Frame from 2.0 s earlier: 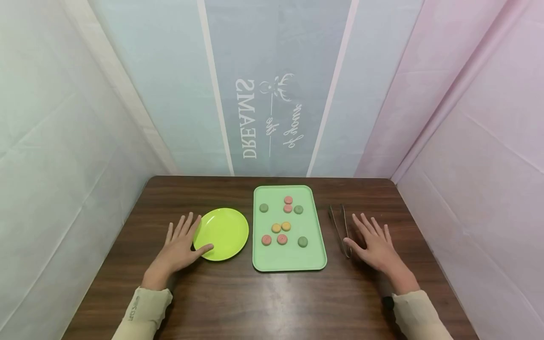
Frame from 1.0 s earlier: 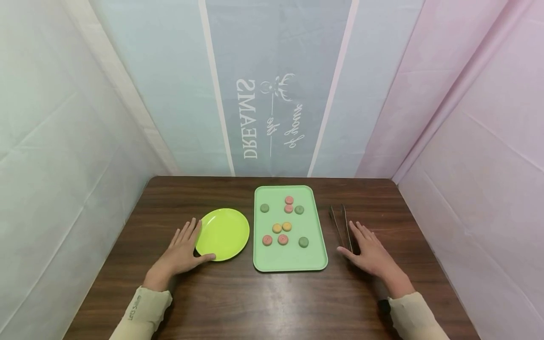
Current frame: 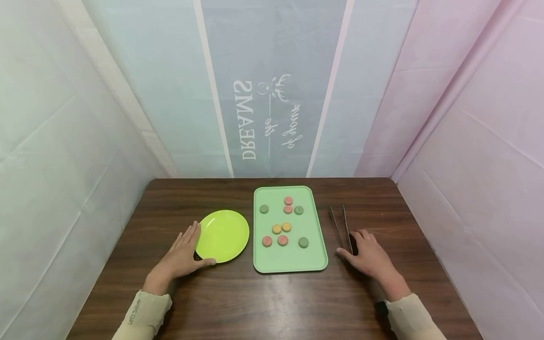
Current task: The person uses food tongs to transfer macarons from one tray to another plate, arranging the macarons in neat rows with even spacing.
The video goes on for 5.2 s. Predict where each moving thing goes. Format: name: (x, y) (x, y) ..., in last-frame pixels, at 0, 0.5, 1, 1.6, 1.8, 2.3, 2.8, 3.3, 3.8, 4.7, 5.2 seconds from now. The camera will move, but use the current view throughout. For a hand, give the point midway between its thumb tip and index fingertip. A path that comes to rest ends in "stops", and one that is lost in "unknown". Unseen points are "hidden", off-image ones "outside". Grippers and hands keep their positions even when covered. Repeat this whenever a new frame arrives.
metal food tongs: (343, 230) (342, 229) (343, 229) (344, 229) (345, 229) (346, 227) (347, 224) (348, 221) (345, 219) (333, 210) (323, 207)
right hand: (350, 244) (351, 248) (353, 250) (356, 249) (357, 248) (361, 242) (361, 236) (361, 232) (361, 225) (349, 217) (338, 213)

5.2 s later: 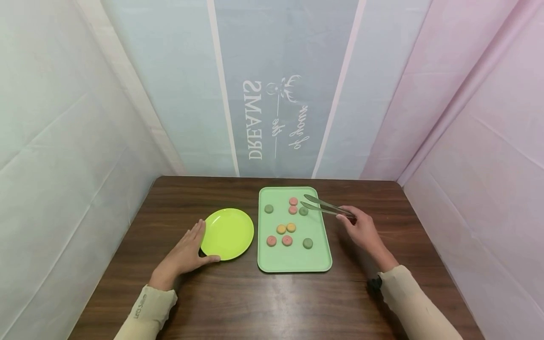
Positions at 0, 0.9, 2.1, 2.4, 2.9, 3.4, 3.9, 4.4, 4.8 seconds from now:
metal food tongs: (328, 208) (320, 204) (317, 202) (317, 202) (318, 202) (318, 203) (317, 202) stops
right hand: (343, 215) (332, 209) (328, 207) (329, 207) (329, 208) (330, 208) (330, 208) stops

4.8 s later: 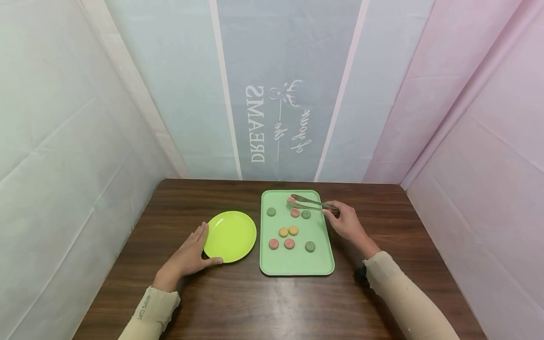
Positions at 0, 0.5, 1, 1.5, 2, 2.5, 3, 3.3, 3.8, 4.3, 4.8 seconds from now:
metal food tongs: (315, 205) (311, 206) (305, 208) (299, 209) (293, 212) (286, 213) (281, 214) (276, 216) (267, 220) (260, 220) (255, 218)
pink macaron: (292, 200) (287, 202) (281, 204) (274, 205) (268, 208) (262, 211) (255, 213) (251, 215) (243, 220) (236, 221) (231, 219)
right hand: (328, 210) (323, 211) (318, 213) (313, 214) (306, 216) (300, 217) (293, 219) (289, 220) (281, 223) (273, 222) (268, 220)

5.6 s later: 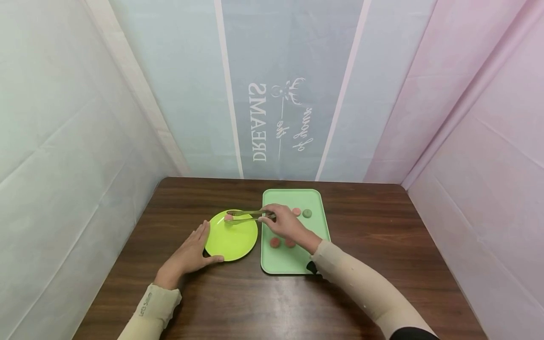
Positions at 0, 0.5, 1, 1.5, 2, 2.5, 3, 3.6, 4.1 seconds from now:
metal food tongs: (252, 216) (247, 219) (245, 220) (245, 219) (245, 219) (245, 218) (248, 218) (257, 214) (264, 216)
right hand: (262, 218) (257, 221) (253, 222) (253, 223) (253, 221) (254, 221) (257, 222) (268, 218) (275, 219)

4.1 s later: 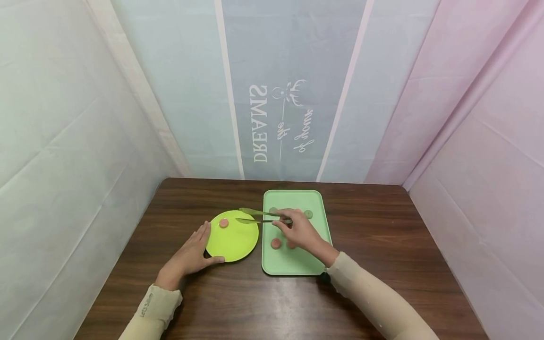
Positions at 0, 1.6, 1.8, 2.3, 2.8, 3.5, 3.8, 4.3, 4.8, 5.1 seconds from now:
metal food tongs: (264, 217) (295, 218) (298, 220) (298, 218) stops
right hand: (276, 221) (307, 223) (310, 223) (311, 222) (308, 219) stops

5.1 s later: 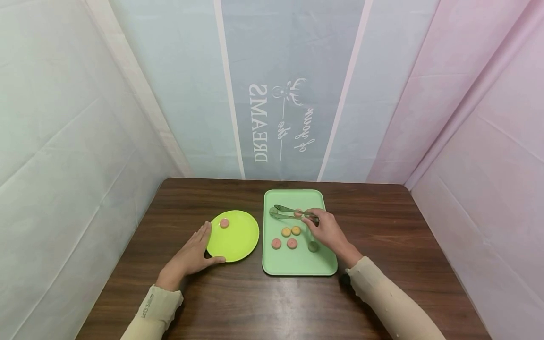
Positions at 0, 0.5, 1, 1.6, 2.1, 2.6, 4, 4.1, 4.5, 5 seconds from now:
metal food tongs: (297, 214) (296, 215) (295, 215) (293, 214) (288, 215) (282, 217) (265, 222) (265, 222) (262, 224) (260, 224)
green macaron: (274, 212) (273, 212) (272, 212) (269, 210) (263, 212) (256, 213) (241, 223) (240, 223) stops
right hand: (307, 218) (307, 219) (306, 219) (305, 218) (299, 219) (295, 220) (276, 226) (275, 226) (273, 227) (270, 227)

